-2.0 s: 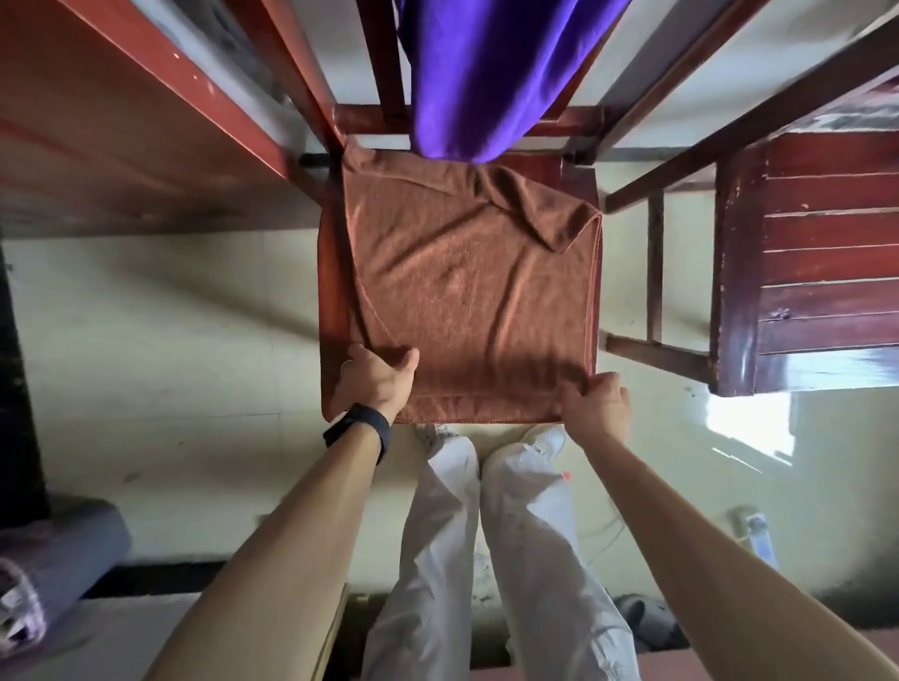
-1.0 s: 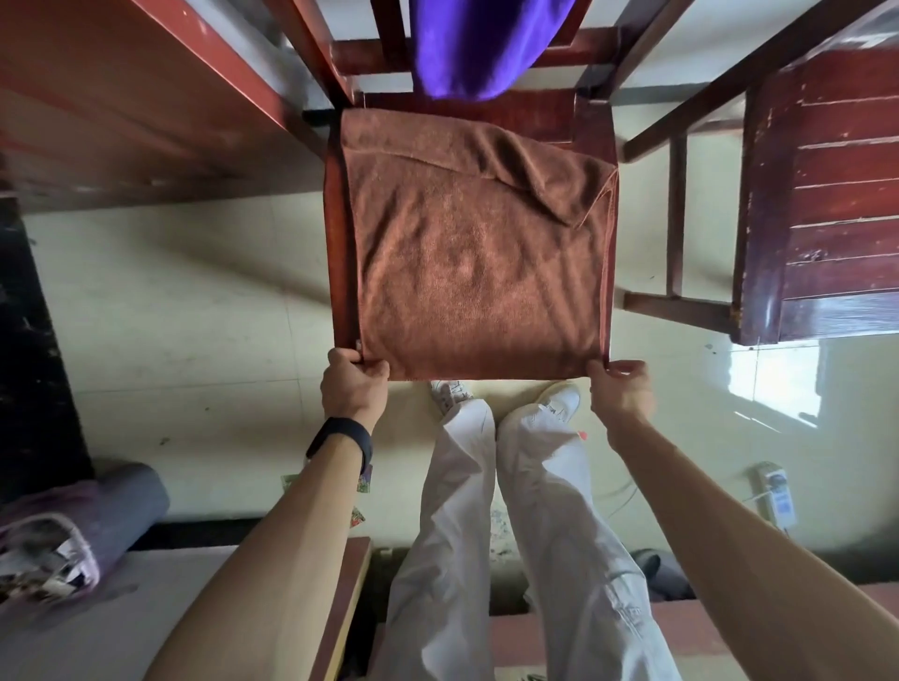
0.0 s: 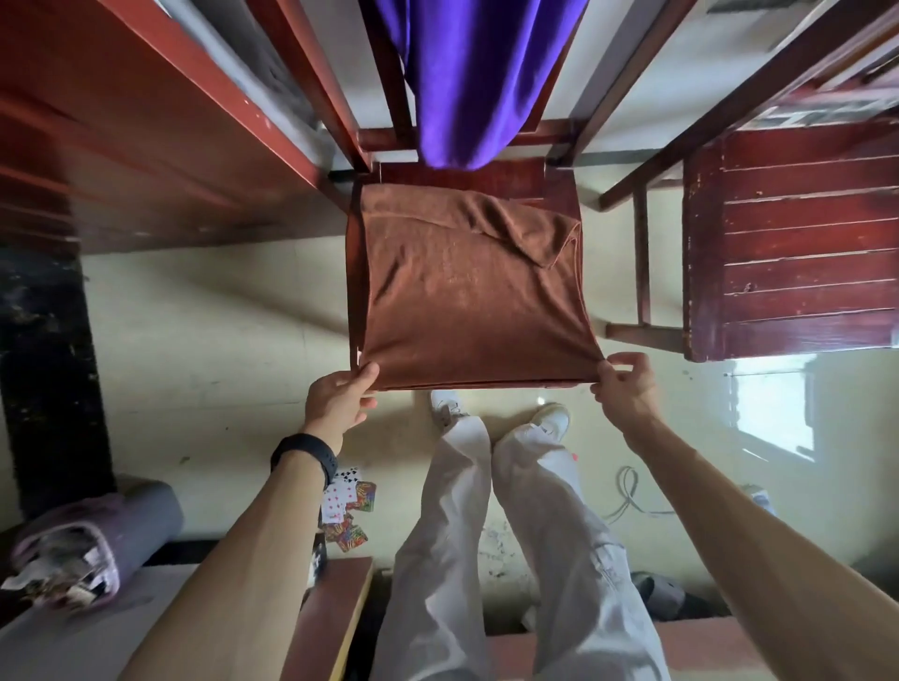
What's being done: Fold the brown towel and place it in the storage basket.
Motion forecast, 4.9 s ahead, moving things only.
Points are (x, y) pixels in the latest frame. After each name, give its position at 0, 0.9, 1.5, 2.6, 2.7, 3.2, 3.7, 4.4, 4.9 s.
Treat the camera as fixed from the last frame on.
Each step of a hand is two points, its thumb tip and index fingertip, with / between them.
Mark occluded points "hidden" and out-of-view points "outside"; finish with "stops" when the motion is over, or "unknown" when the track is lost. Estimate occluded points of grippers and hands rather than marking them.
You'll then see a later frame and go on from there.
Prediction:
brown towel: (475, 292) (590, 458) (668, 599) (489, 246) (482, 290) (477, 353) (468, 326) (470, 318) (466, 315)
left hand: (376, 362)/(369, 377) (239, 460)/(218, 420) (29, 546)/(4, 503) (289, 332)/(290, 327) (325, 378)/(328, 372) (375, 432)/(369, 426) (364, 293)/(361, 294) (364, 268)/(359, 270) (356, 259)/(353, 270)
right hand: (604, 363)/(609, 363) outside outside (724, 289)/(709, 272) (667, 347)/(656, 336) (588, 414)/(588, 414) (575, 280)/(577, 286) (571, 260)/(571, 269) (571, 261)/(578, 271)

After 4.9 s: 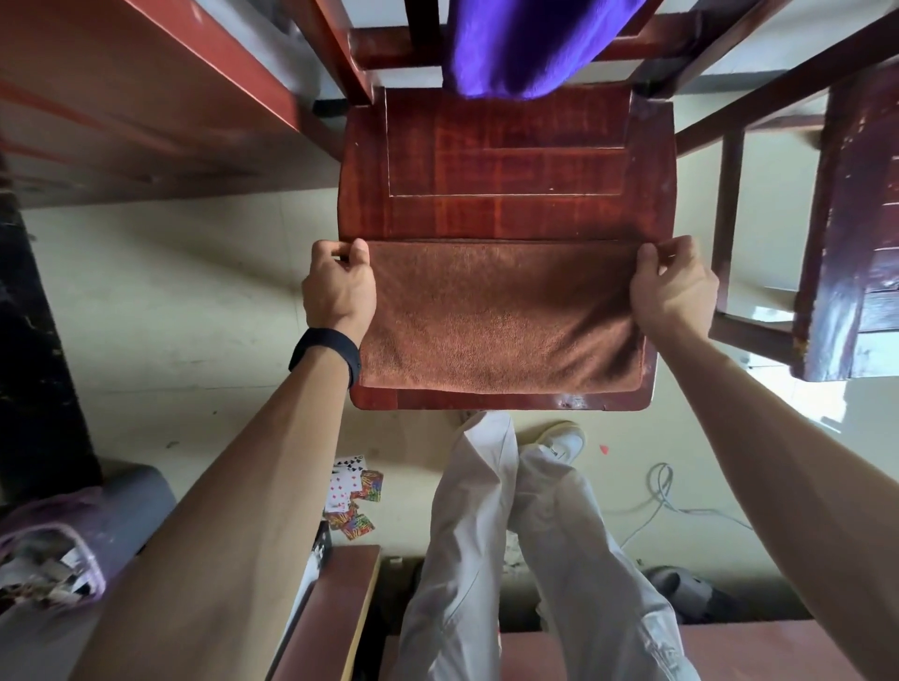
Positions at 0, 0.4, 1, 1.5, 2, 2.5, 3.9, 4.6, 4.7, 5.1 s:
brown towel: (503, 317) (504, 316) (528, 308) (558, 291) (556, 293) (572, 386) (558, 298) stops
left hand: (353, 238)/(348, 251) (450, 310)/(423, 263) (477, 292)/(478, 233) (525, 335)/(518, 294) (501, 427)/(497, 422) (495, 500)/(502, 485) (500, 212)/(471, 244) (532, 306)/(535, 249) (528, 300)/(530, 247) (505, 284)/(469, 266)
right hand: (655, 245)/(659, 257) (573, 290)/(599, 266) (573, 345)/(611, 299) (616, 407)/(632, 406) (620, 417)/(632, 418) (645, 502)/(649, 499) (641, 231)/(641, 256) (571, 294)/(608, 246) (612, 287)/(655, 255) (614, 299)/(636, 281)

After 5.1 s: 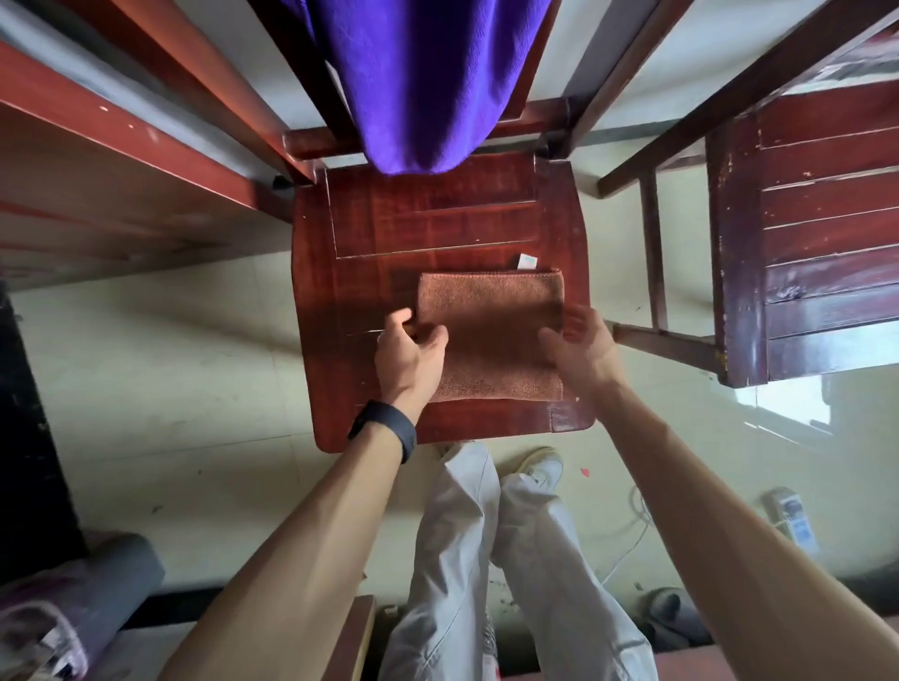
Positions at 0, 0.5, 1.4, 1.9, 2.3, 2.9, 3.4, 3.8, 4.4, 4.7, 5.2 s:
brown towel: (492, 336) (501, 343) hidden hidden hidden hidden outside outside outside outside outside
left hand: (443, 326)/(412, 312) (451, 345)/(437, 327) unknown
right hand: (541, 331)/(562, 312) (558, 339)/(562, 326) unknown

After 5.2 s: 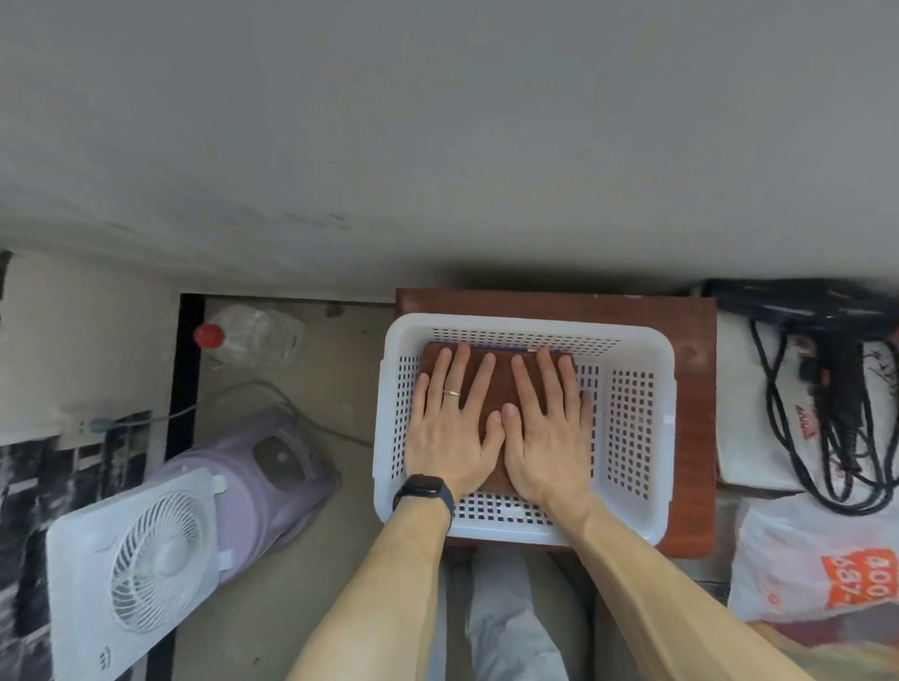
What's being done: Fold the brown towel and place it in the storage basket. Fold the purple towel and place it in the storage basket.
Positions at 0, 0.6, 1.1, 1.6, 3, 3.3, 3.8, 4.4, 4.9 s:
left hand: (490, 408)/(480, 356) (354, 523)/(357, 458) outside unknown
right hand: (512, 406)/(525, 359) (449, 497)/(444, 444) outside unknown

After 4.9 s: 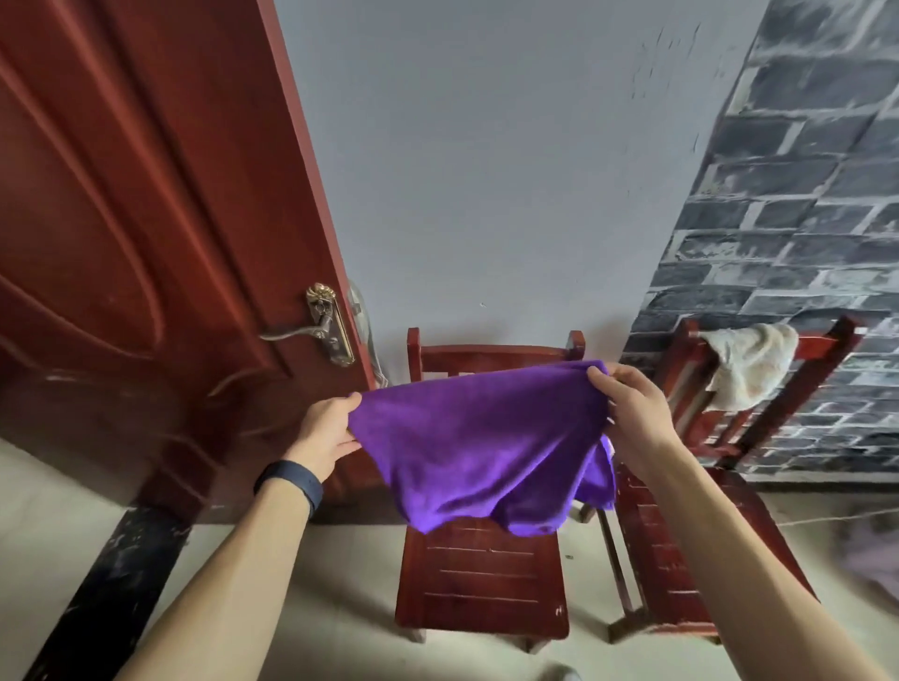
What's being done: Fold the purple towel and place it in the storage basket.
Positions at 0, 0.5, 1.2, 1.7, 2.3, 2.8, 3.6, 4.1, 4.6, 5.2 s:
purple towel: (489, 447) (496, 443) (478, 559) (490, 597) (488, 537) (487, 540) (484, 514) (487, 525) (488, 525) (496, 521)
left hand: (363, 396)/(370, 399) (400, 376)/(396, 370) (387, 527)/(394, 492) (397, 547)/(390, 548) (427, 474)/(427, 473) (424, 579)/(413, 585) (409, 507)/(410, 503) (415, 557)/(412, 557) (428, 562)/(417, 564) (419, 498)/(417, 494)
right hand: (586, 371)/(595, 376) (637, 414)/(654, 409) (602, 576)/(582, 536) (609, 571)/(601, 570) (558, 479)/(555, 474) (545, 598)/(558, 601) (551, 519)/(555, 526) (551, 570)/(558, 577) (552, 572)/(560, 578) (583, 506)/(586, 511)

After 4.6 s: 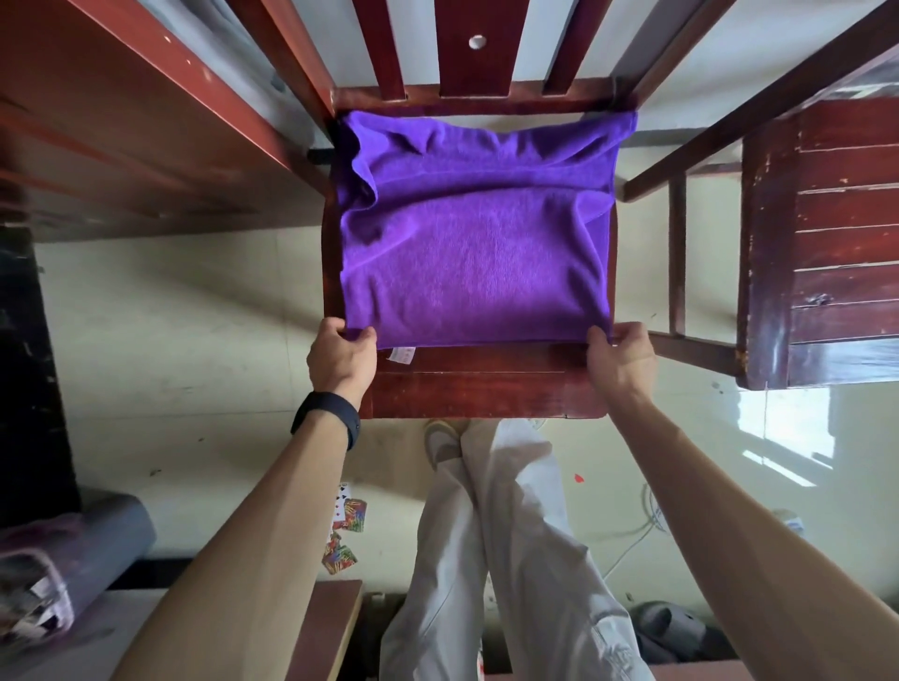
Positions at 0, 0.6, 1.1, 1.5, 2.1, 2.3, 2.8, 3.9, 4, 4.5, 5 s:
purple towel: (479, 236) (523, 320) hidden hidden (587, 559) (600, 280) (486, 335) (477, 323) stops
left hand: (370, 326)/(352, 327) (205, 321)/(196, 300) unknown
right hand: (597, 329)/(608, 332) (882, 306)/(861, 309) unknown

